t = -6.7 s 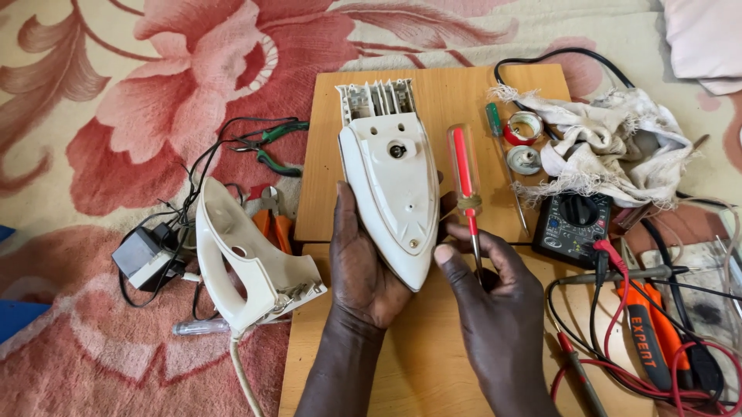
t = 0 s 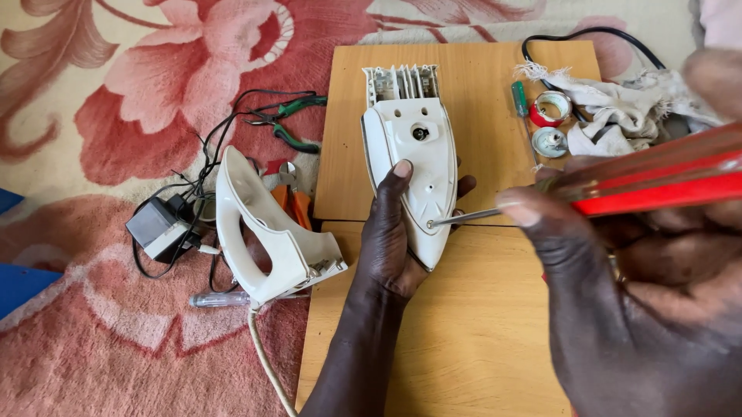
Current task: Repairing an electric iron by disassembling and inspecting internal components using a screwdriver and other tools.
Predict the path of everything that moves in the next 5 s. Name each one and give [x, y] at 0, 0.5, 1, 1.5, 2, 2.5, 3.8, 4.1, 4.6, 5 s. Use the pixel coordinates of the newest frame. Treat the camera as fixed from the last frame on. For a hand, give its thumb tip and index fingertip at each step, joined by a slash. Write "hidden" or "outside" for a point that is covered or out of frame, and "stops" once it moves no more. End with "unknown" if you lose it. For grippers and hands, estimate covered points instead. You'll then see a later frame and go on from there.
white iron base: [409, 164] [408, 165] [413, 163] [437, 173] [450, 186] [453, 195] [449, 195] [447, 194] stops
red-handled screwdriver: hidden hidden [672, 220] [514, 280] [525, 276] [527, 273] [516, 275] [517, 279] [525, 277] [529, 277]
left hand: [404, 165]/[433, 145] [401, 164]/[433, 145] [382, 157]/[437, 139] [384, 168]/[429, 152] [392, 170]/[431, 165] [440, 170]/[438, 151] [411, 161]/[437, 146] [399, 153]/[436, 136] [392, 155]/[426, 135] [395, 156]/[427, 138]

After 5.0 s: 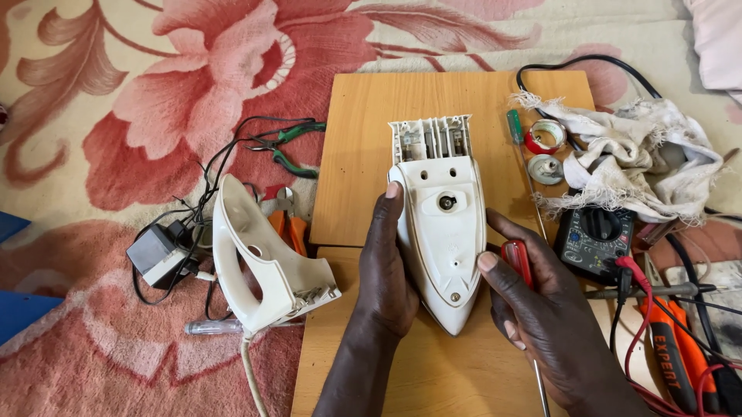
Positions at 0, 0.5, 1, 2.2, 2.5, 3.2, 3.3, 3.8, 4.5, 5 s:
white iron base: [439, 221] [439, 221] [435, 218] [460, 210] [476, 223] [447, 214] [447, 213] [442, 211] [447, 233] [432, 253]
left hand: [391, 187]/[424, 166] [384, 185]/[425, 162] [392, 186]/[421, 166] [516, 291]/[474, 208] [352, 227]/[432, 204] [391, 219]/[411, 206] [389, 220]/[408, 205] [389, 218]/[405, 204] [388, 214]/[409, 205] [405, 206]/[410, 211]
right hand: [485, 260]/[481, 214] [485, 259]/[476, 217] [482, 258]/[475, 209] [509, 232]/[510, 257] [530, 231]/[511, 229] [507, 233]/[485, 215] [501, 236]/[481, 220] [496, 241]/[481, 221] [506, 234]/[496, 238] [465, 262]/[463, 259]

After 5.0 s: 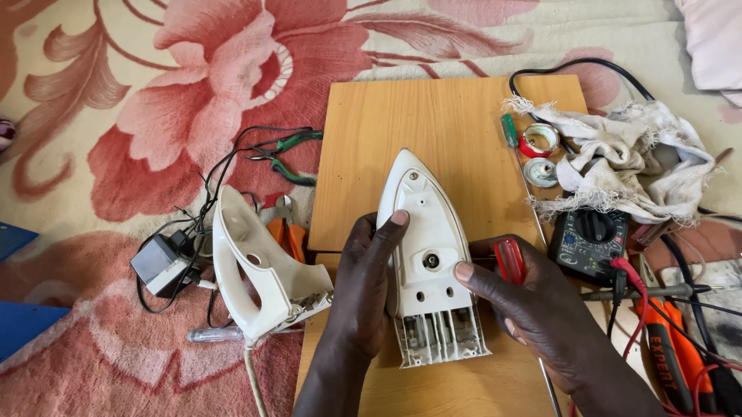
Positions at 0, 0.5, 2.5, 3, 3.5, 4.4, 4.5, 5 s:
white iron base: [428, 258] [430, 269] [430, 272] [429, 255] [412, 233] [386, 222] [387, 223] [400, 233]
red-handled screwdriver: [525, 310] [530, 314] hidden hidden [590, 176] [554, 187] [553, 187] [592, 191]
left hand: [399, 214]/[405, 218] [418, 222]/[411, 209] [430, 231]/[398, 179] [426, 222]/[387, 166] [414, 212]/[371, 156] [384, 205]/[339, 147] [384, 205]/[340, 148] [400, 211]/[365, 159]

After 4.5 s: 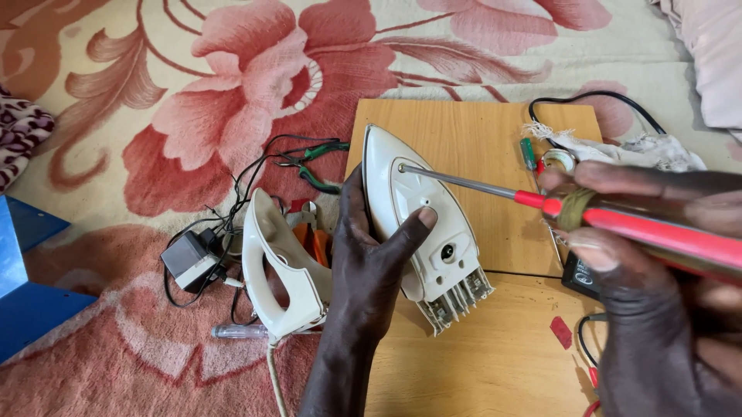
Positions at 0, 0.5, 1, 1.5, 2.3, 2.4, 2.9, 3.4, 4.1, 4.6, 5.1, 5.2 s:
white iron base: [425, 231] [437, 241] [454, 268] stops
red-handled screwdriver: [573, 208] [615, 214] [574, 291] [545, 306] [524, 300] [536, 300] [543, 340] [532, 340] [614, 308] [627, 302] [536, 312] [534, 312]
frayed white cloth: [632, 153] [632, 153] [632, 153] [632, 153] [632, 153] [632, 153] [632, 153] [632, 153] [646, 186] stops
left hand: [428, 214]/[382, 159] [443, 219]/[404, 171] [445, 218]/[411, 183] [449, 214]/[415, 196] [441, 216]/[439, 221] [438, 218]/[425, 207] [430, 235]/[420, 239] [435, 236]/[422, 240] [434, 236]/[411, 232] stops
right hand: [602, 232]/[552, 225] [635, 207]/[606, 225] [502, 235]/[504, 240] [475, 251]/[486, 271] [477, 253]/[481, 269] [496, 251]/[493, 265] [505, 284]/[507, 290] [486, 296]/[495, 290] [580, 263]/[607, 218] [606, 245]/[638, 217] [505, 273]/[518, 247] [502, 271]/[515, 247]

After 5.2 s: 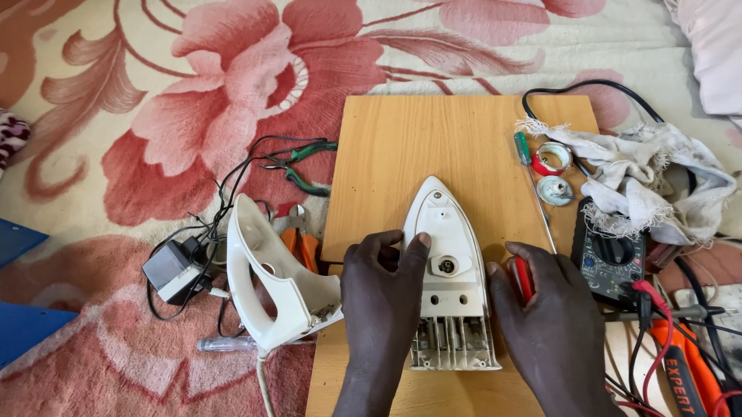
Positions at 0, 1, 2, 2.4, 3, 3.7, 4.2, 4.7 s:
frayed white cloth: [646, 180] [646, 180] [646, 180] [646, 180] [646, 180] [655, 160] [655, 161] [656, 175]
right hand: [496, 272]/[509, 246] [495, 273]/[485, 251] [580, 232]/[571, 218] [558, 229]/[545, 213] [587, 222]/[587, 209] [591, 202]/[584, 211] [581, 201]/[571, 203] [490, 289]/[490, 277]

